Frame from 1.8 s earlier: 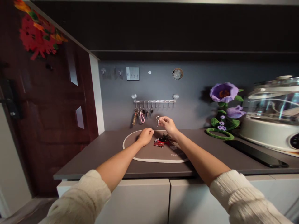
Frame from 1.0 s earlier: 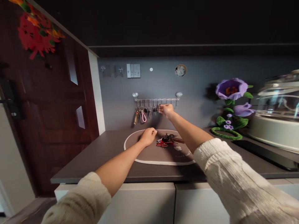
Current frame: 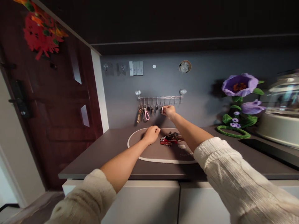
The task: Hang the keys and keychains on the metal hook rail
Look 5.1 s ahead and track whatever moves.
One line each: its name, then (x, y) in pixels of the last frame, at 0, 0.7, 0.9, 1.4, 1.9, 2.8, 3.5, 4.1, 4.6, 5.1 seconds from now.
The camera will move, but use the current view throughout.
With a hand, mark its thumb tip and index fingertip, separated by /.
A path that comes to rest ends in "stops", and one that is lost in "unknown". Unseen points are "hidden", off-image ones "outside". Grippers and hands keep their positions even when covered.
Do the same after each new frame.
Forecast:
keys with red strap: (165, 140) (165, 140) (165, 140) (165, 140) (165, 140) (160, 134) (159, 133) (159, 129) (164, 125) (167, 119)
left hand: (159, 129)/(160, 132) (161, 132)/(161, 134) (162, 134)/(161, 136) (164, 140)/(162, 140) (162, 137)/(160, 140) (158, 126)/(158, 127) (157, 123)/(157, 125) (155, 121)/(155, 123) (162, 127)/(160, 128) (164, 128)/(163, 126)
right hand: (162, 107)/(163, 107) (167, 117)/(166, 117) (166, 125)/(165, 123) (167, 132)/(166, 132) (167, 132)/(165, 132) (163, 133)/(162, 133) (160, 134)/(159, 135) (163, 129)/(162, 131) (168, 120)/(167, 121) (167, 113)/(166, 114)

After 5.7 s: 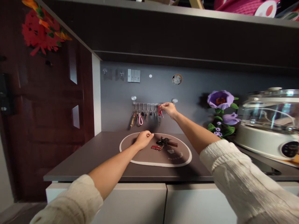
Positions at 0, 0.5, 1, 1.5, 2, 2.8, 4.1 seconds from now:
keys with red strap: (160, 112) (159, 112) (159, 117) stops
keys with brown leather fob: (169, 143) (169, 143) (169, 143) (169, 143) (169, 143) (169, 143) (161, 138)
left hand: (154, 134)/(152, 139) (154, 135)/(153, 139) (154, 135)/(153, 139) (154, 135)/(152, 139) (153, 137)/(153, 138) (162, 138)/(159, 140) (159, 130)/(158, 131)
right hand: (160, 107)/(160, 108) (161, 107)/(159, 107) (162, 113)/(160, 113) (160, 117)/(160, 116) (159, 118)/(159, 117) (168, 134)/(166, 132) (165, 134)/(162, 133)

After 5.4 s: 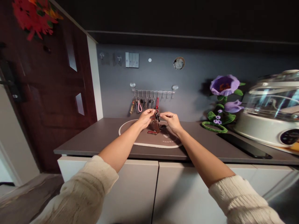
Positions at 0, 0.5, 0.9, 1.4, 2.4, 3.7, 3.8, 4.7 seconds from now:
keys with brown leather fob: (156, 121) (157, 120) (158, 118) (162, 109) stops
left hand: (156, 110)/(155, 111) (158, 112)/(157, 113) (158, 113)/(157, 112) (157, 114)/(156, 115) (157, 114)/(156, 116) (155, 115)/(155, 116) (155, 115)/(155, 116) (157, 120)/(156, 120)
right hand: (160, 115)/(160, 115) (164, 111)/(163, 112) (163, 105)/(163, 108) (167, 98)/(168, 100) (165, 95)/(166, 96) (166, 101)/(165, 101) (167, 101)/(166, 102) (161, 126)/(162, 126)

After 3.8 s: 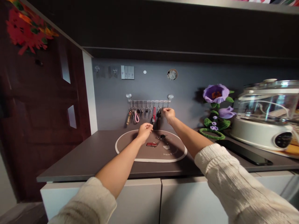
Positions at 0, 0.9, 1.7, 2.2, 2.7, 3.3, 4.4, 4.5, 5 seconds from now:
black-headed keys on a ring: (162, 137) (162, 137) (158, 137) (158, 137) (158, 135) (160, 132) (167, 110) (166, 110) (165, 113)
left hand: (153, 126)/(153, 126) (155, 130)/(154, 130) (155, 133)/(155, 133) (155, 133)/(157, 133) (156, 131)/(156, 132) (157, 130)/(157, 130) (157, 130)/(155, 133) stops
right hand: (163, 110)/(162, 110) (159, 136)/(161, 137) (159, 138)/(158, 139) (158, 132)/(159, 135) (157, 129)/(159, 131) (160, 129)/(161, 129) (167, 106)/(167, 107) (167, 106)/(166, 107) (166, 109)/(166, 109)

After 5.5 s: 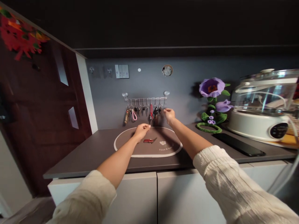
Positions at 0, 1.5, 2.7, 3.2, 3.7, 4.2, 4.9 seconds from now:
key with red tag: (149, 141) (150, 139) (148, 137) (149, 134) (150, 133) (156, 128) (167, 108)
left hand: (152, 126)/(151, 128) (149, 140)/(149, 139) (147, 130)/(148, 131) (147, 129)/(148, 129) (149, 129)/(149, 129) (146, 129)/(147, 131) (148, 132)/(149, 134)
right hand: (164, 110)/(165, 109) (152, 134)/(153, 134) (154, 135)/(149, 130) (149, 132)/(150, 132) (151, 130)/(152, 130) (157, 123)/(158, 124) (167, 104)/(168, 104)

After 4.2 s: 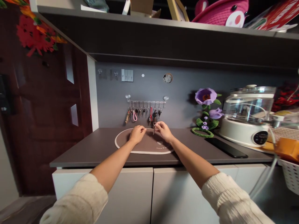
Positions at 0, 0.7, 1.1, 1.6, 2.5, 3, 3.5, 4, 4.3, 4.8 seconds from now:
keys with brown leather fob: (155, 116) (155, 116) (155, 116) (155, 116) (155, 116) (155, 116) (155, 116) (155, 115) (158, 114) (161, 117)
black-headed keys on a ring: (159, 113) (159, 113) (159, 113) (159, 113) (159, 113) (159, 113) (159, 113) (159, 111) (162, 108) (158, 108)
key with red tag: (154, 129) (165, 111) (166, 112) (163, 112) (163, 112) (163, 112) (163, 112) (163, 110) (166, 107) (160, 106)
keychain with wooden charm: (128, 116) (128, 116) (128, 116) (128, 116) (128, 116) (128, 116) (128, 116) (133, 111) (130, 108) (135, 109)
left hand: (145, 129)/(145, 132) (147, 132)/(147, 135) (146, 132)/(147, 135) (146, 130)/(146, 133) (146, 132)/(137, 115) (137, 121)/(128, 113) (137, 112)/(131, 110) (141, 108)/(136, 109) (139, 105)/(132, 105) (143, 113)/(140, 107)
right hand: (156, 124)/(156, 125) (165, 108)/(166, 108) (165, 110)/(165, 109) (166, 113)/(166, 114) (153, 130)/(161, 116) (156, 123)/(164, 113) (156, 112)/(165, 108) (154, 109)/(162, 109) (159, 105)/(165, 106) (154, 109)/(157, 105)

